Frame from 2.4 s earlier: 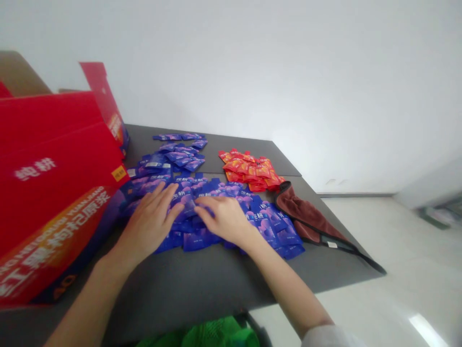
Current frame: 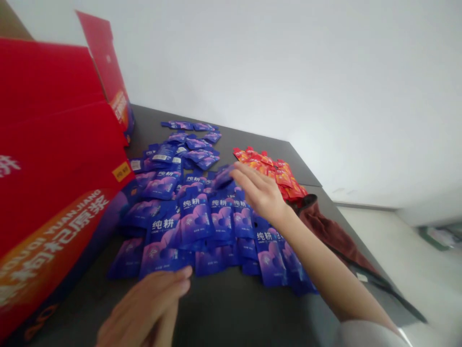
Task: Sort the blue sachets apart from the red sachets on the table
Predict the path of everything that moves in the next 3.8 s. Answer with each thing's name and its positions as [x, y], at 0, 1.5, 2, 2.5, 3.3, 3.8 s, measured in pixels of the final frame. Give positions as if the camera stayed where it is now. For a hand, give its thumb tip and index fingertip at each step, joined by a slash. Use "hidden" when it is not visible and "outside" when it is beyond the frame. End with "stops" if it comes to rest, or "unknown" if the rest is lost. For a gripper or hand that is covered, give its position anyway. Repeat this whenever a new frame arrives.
blue sachet: [224, 176] [220, 205] [220, 205] hidden hidden hidden
blue sachet: hidden [197, 155] [189, 159] [234, 150] [253, 222] [250, 218]
left hand: [167, 289]/[183, 284] [164, 287]/[175, 278] unknown
right hand: [241, 183]/[222, 177] [197, 160]/[196, 143] [197, 161]/[191, 160] [249, 156]/[239, 150] [260, 247]/[254, 241] [271, 320]/[270, 277]

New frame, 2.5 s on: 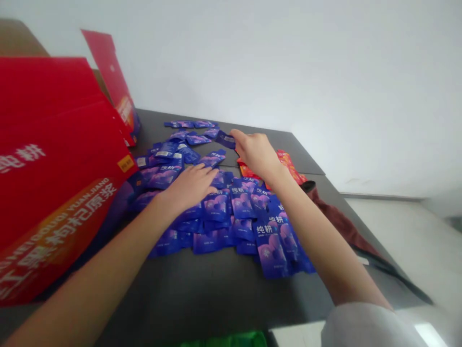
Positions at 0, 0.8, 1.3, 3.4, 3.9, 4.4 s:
blue sachet: [225, 140] [246, 207] [242, 202] hidden hidden hidden
blue sachet: [212, 158] [212, 158] [212, 158] [216, 155] [212, 158] [232, 172]
left hand: [213, 187]/[216, 171] [212, 217]/[215, 207] [187, 242]/[186, 213] unknown
right hand: [239, 144]/[230, 139] [253, 229]/[248, 225] [261, 292]/[261, 255] [197, 172]/[200, 159] [211, 164]/[208, 164] [239, 183]/[230, 179]

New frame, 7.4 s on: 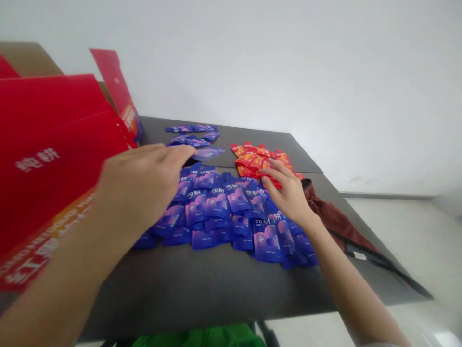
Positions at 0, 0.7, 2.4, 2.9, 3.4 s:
blue sachet: [206, 154] [220, 185] hidden hidden hidden
blue sachet: hidden hidden [196, 141] [199, 137] [217, 171]
left hand: [176, 165]/[191, 156] [225, 183]/[221, 169] unknown
right hand: [264, 178]/[258, 172] [244, 174]/[240, 169] [187, 164]/[192, 150] [215, 136]/[205, 138] [224, 168]/[207, 175]

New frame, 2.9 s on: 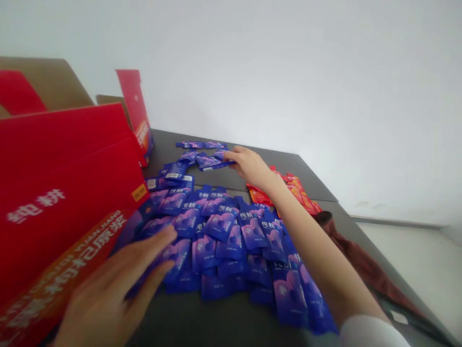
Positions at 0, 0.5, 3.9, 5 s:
blue sachet: [215, 161] [246, 218] hidden hidden
left hand: [166, 271]/[170, 237] [199, 277]/[226, 250] unknown
right hand: [233, 163]/[222, 163] [259, 219]/[236, 223] [236, 251]/[225, 243] [207, 189]/[203, 176]

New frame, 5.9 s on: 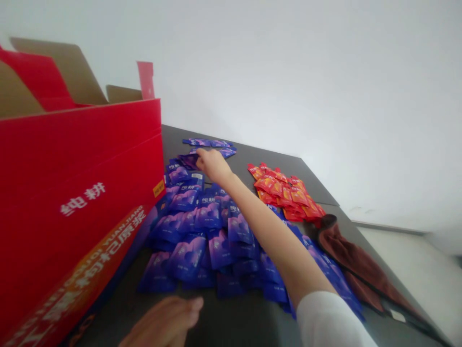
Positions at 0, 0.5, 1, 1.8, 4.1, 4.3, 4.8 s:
blue sachet: [189, 161] [275, 240] [251, 203] [268, 231] [254, 233] stops
blue sachet: hidden hidden hidden hidden [249, 203] [224, 208] [225, 210]
right hand: [203, 159]/[200, 161] [279, 266]/[278, 262] [302, 302]/[293, 317] [355, 302]/[337, 310] unknown

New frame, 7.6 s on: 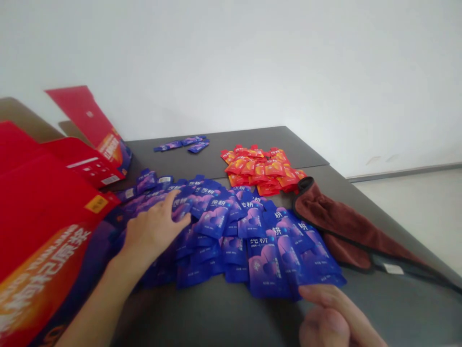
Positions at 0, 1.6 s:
left hand: [189, 210]/[176, 190] [205, 151]/[201, 147]

